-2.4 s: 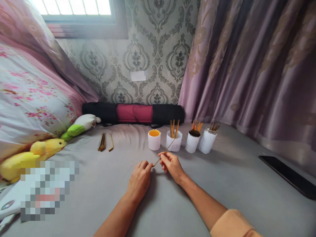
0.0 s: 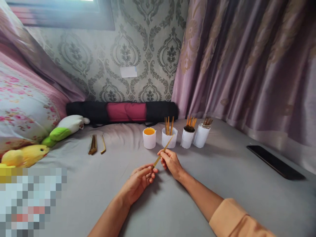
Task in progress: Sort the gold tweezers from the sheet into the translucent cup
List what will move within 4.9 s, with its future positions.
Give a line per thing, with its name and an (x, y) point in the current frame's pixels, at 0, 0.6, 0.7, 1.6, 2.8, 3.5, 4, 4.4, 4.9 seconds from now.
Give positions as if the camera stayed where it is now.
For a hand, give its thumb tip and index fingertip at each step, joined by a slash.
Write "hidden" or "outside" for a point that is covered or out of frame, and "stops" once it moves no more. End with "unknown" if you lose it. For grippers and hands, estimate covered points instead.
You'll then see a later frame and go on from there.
gold tweezers: (162, 153) (162, 154) (163, 153) (163, 153) (165, 153) (188, 123) (182, 122) (180, 122) (176, 125)
left hand: (153, 168)/(155, 165) (153, 169)/(155, 166) (153, 169)/(155, 165) (152, 170)/(154, 166) (150, 167)/(152, 166) (145, 165)/(148, 163) stops
right hand: (161, 153)/(159, 155) (163, 150)/(160, 153) (164, 149)/(161, 152) (176, 136)/(172, 138) (181, 135)/(180, 139) (204, 110)/(202, 113) (192, 106)/(189, 110) (185, 109)/(182, 112) (179, 113)/(177, 117)

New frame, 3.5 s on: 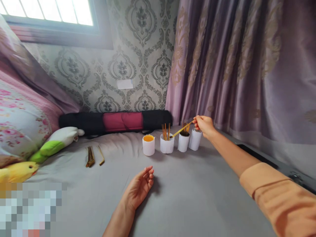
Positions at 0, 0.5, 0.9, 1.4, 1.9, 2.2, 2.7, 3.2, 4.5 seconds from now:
gold tweezers: (183, 128) (178, 128) (176, 128) (172, 131) (171, 132) (171, 134) (170, 134) stops
right hand: (196, 116)/(194, 119) (185, 113)/(183, 117) (179, 116)/(177, 119) (174, 120)/(172, 124) (173, 123)/(171, 126) (172, 123)/(171, 126) (169, 125)/(170, 128) stops

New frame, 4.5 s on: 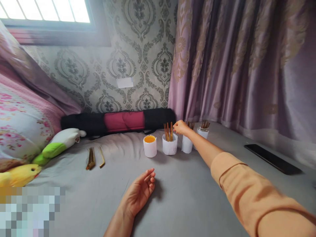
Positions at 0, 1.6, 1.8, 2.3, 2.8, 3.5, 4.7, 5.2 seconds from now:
left hand: (150, 172)/(153, 169) (150, 174)/(153, 170) (150, 175)/(153, 171) (151, 174)/(154, 170) (151, 175)/(154, 171) (149, 172)/(149, 169) (122, 166)/(119, 167) unknown
right hand: (173, 126)/(173, 130) (176, 143)/(173, 149) (168, 149)/(165, 155) (162, 152)/(159, 160) (161, 154)/(158, 162) stops

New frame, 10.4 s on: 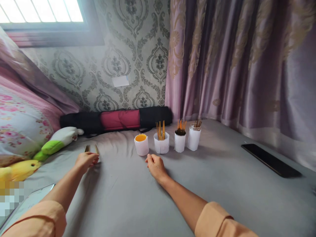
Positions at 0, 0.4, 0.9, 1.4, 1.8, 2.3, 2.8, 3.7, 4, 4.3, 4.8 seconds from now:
gold tweezers: (97, 151) (99, 151) (102, 152) (103, 153) (103, 154) (110, 154) (120, 154) (124, 158) (125, 155) (127, 152) (131, 149)
left hand: (100, 155)/(99, 156) (102, 155)/(100, 155) (105, 156)/(106, 154) (107, 157)/(108, 154) (108, 158)/(110, 154) (116, 160)/(118, 156) (127, 161)/(128, 158) (134, 168)/(136, 165) (134, 171)/(136, 166) (135, 172)/(137, 167) (135, 174)/(140, 167)

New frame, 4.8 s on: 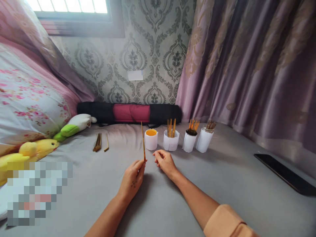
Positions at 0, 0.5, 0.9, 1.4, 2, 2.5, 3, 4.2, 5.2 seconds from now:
gold tweezers: (143, 142) (149, 143) (152, 145) (152, 152) (154, 152) (156, 152) stops
left hand: (146, 166)/(151, 160) (145, 168)/(151, 162) (144, 168)/(149, 163) stops

